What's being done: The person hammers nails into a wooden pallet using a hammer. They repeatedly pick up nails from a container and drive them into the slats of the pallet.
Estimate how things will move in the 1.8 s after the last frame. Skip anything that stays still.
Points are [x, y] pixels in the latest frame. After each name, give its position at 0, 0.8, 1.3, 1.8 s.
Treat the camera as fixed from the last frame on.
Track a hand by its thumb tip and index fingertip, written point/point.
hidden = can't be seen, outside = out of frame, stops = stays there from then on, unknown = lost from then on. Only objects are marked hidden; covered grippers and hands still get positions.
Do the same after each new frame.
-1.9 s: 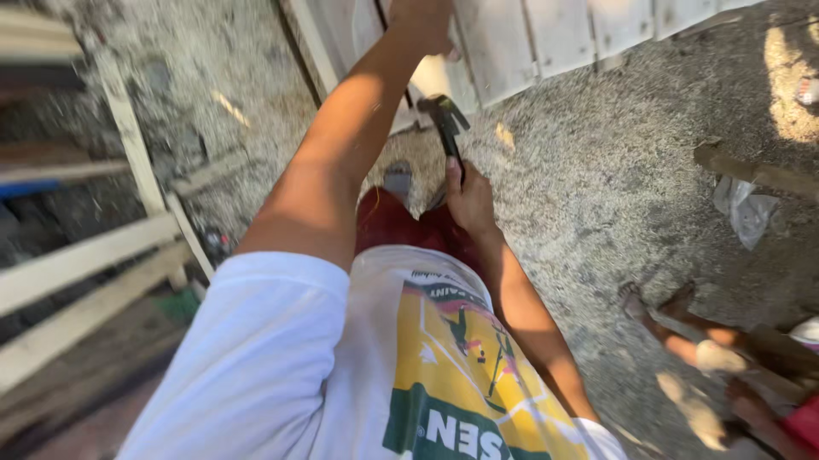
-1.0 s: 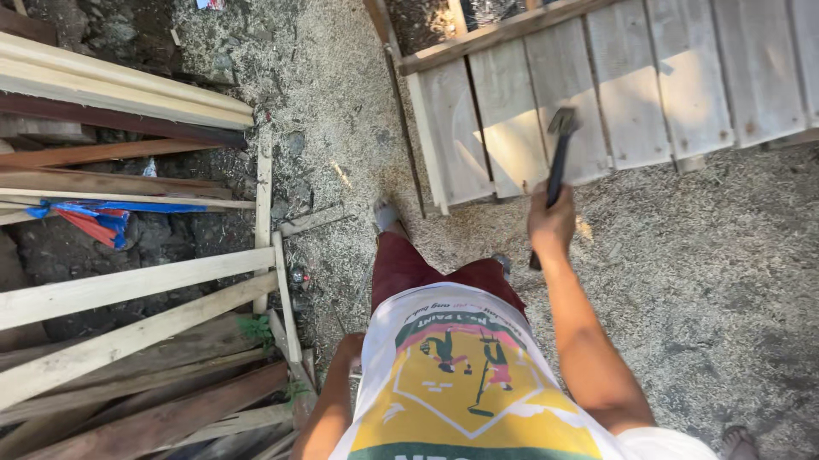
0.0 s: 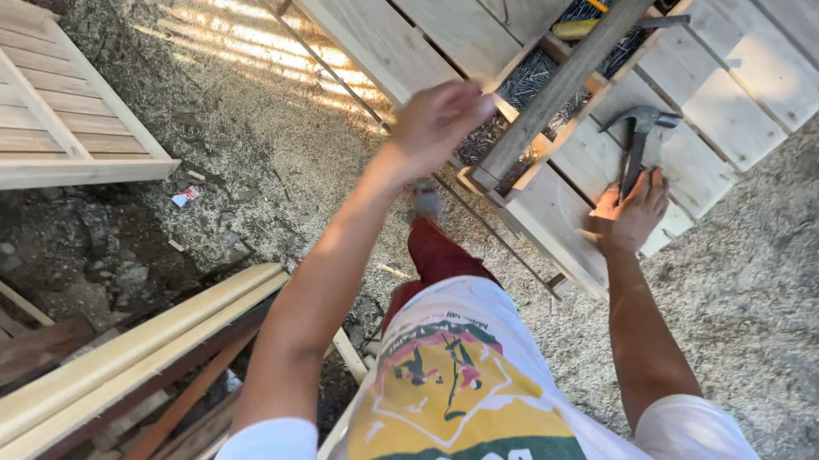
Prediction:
black claw hammer: [633, 156] [592, 257] [550, 297] [578, 212]
wooden toolbox with nails: [576, 70] [531, 60] outside outside
left hand: [493, 112]/[485, 92] [514, 20]/[500, 40] outside outside
right hand: [617, 191]/[645, 178] [566, 282]/[585, 282] [546, 295]/[536, 287] [571, 213]/[549, 208]

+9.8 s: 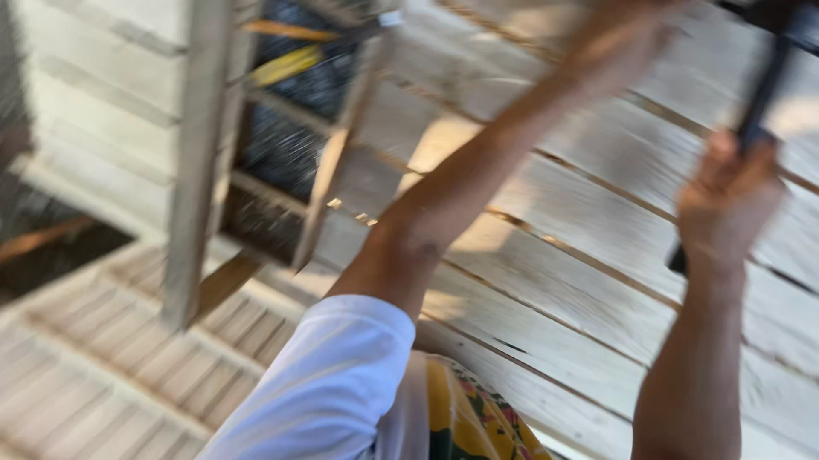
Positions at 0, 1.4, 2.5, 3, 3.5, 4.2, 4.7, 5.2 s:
black claw hammer: [761, 102] [770, 172] [750, 136] [707, 124] [670, 111] [694, 153] [705, 137] [678, 162]
small steel nail: hidden [676, 58] hidden hidden hidden [664, 37] stops
right hand: [726, 139]/[722, 150] [721, 203]/[707, 220] [701, 167]/[706, 186] [680, 162]/[689, 179] [643, 159]/[646, 171] [664, 185]/[664, 202] [664, 179]/[670, 199] [651, 179]/[664, 196]

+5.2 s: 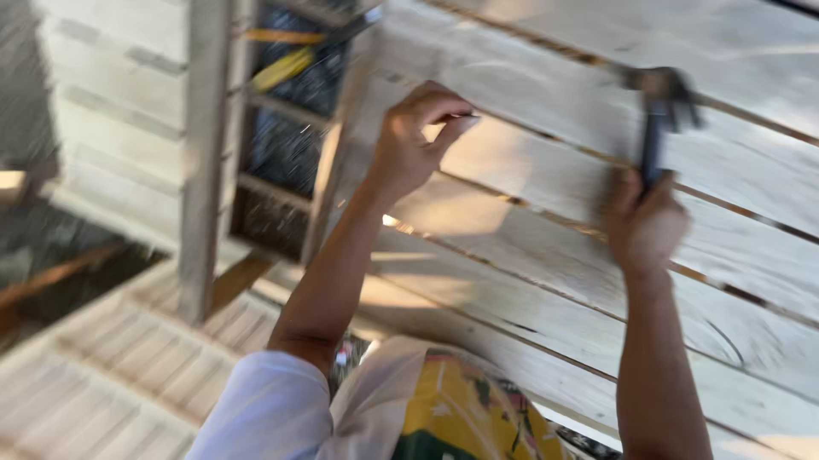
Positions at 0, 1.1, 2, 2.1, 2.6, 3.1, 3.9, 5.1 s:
black claw hammer: [654, 143] [653, 122] [610, 179] [629, 174] [643, 169] [641, 160] [625, 211] [611, 191]
small steel nail: hidden [325, 142] [562, 121] [588, 118] [571, 106] stops
small steel nail: hidden hidden hidden hidden hidden hidden [581, 126] [563, 129]
left hand: [460, 110]/[458, 97] [326, 152]/[326, 136] [589, 118]/[582, 115] [590, 116]/[580, 115] [411, 145]/[410, 131] [270, 150]/[262, 140] [574, 130]/[578, 122] [278, 127]/[273, 115]
right hand: [630, 162]/[647, 178] [633, 157]/[646, 173] [595, 218]/[610, 235] [605, 214]/[621, 227] [622, 205]/[632, 218] [621, 196]/[629, 216] [602, 242]/[606, 252] [596, 225]/[605, 239]

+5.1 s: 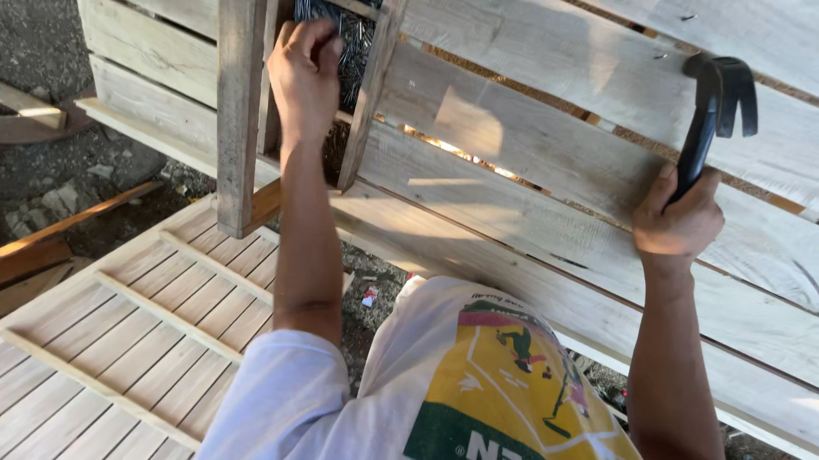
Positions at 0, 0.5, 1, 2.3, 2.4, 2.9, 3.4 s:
black claw hammer: [699, 138] [690, 137] [672, 130] [666, 177] [685, 198] [689, 165] [691, 172]
left hand: [337, 38]/[334, 23] [297, 88]/[298, 86] [299, 86]/[294, 84] [627, 111]/[627, 105] [624, 109]/[629, 102] [338, 43]/[336, 36] [397, 76]/[397, 63]
right hand: [673, 176]/[681, 194] [661, 178]/[678, 182] [650, 172]/[662, 178] [634, 214]/[646, 227] [650, 220]/[655, 225] [660, 201]/[664, 217] [663, 200]/[666, 222]

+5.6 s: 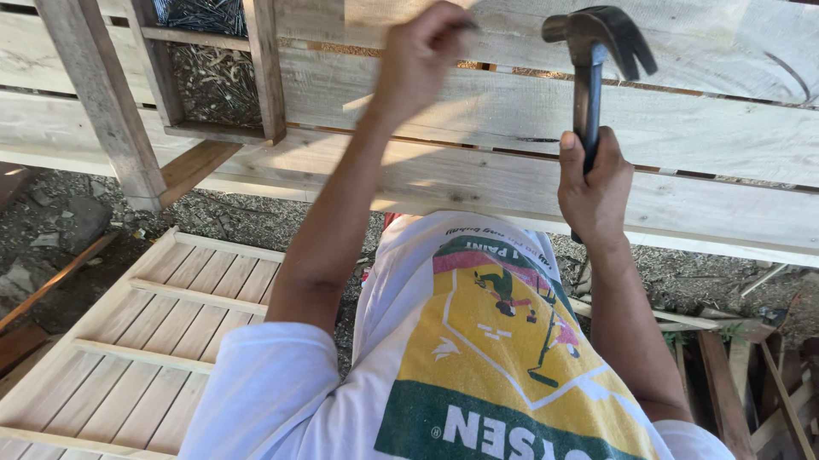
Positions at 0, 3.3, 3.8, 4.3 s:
black claw hammer: [587, 102] [582, 144] [571, 153] [594, 160]
left hand: [470, 35]/[475, 25] [520, 60]/[514, 60] unknown
right hand: [565, 131]/[578, 155] [558, 170]/[573, 176] [555, 183]/[569, 199] [571, 185]/[574, 204]

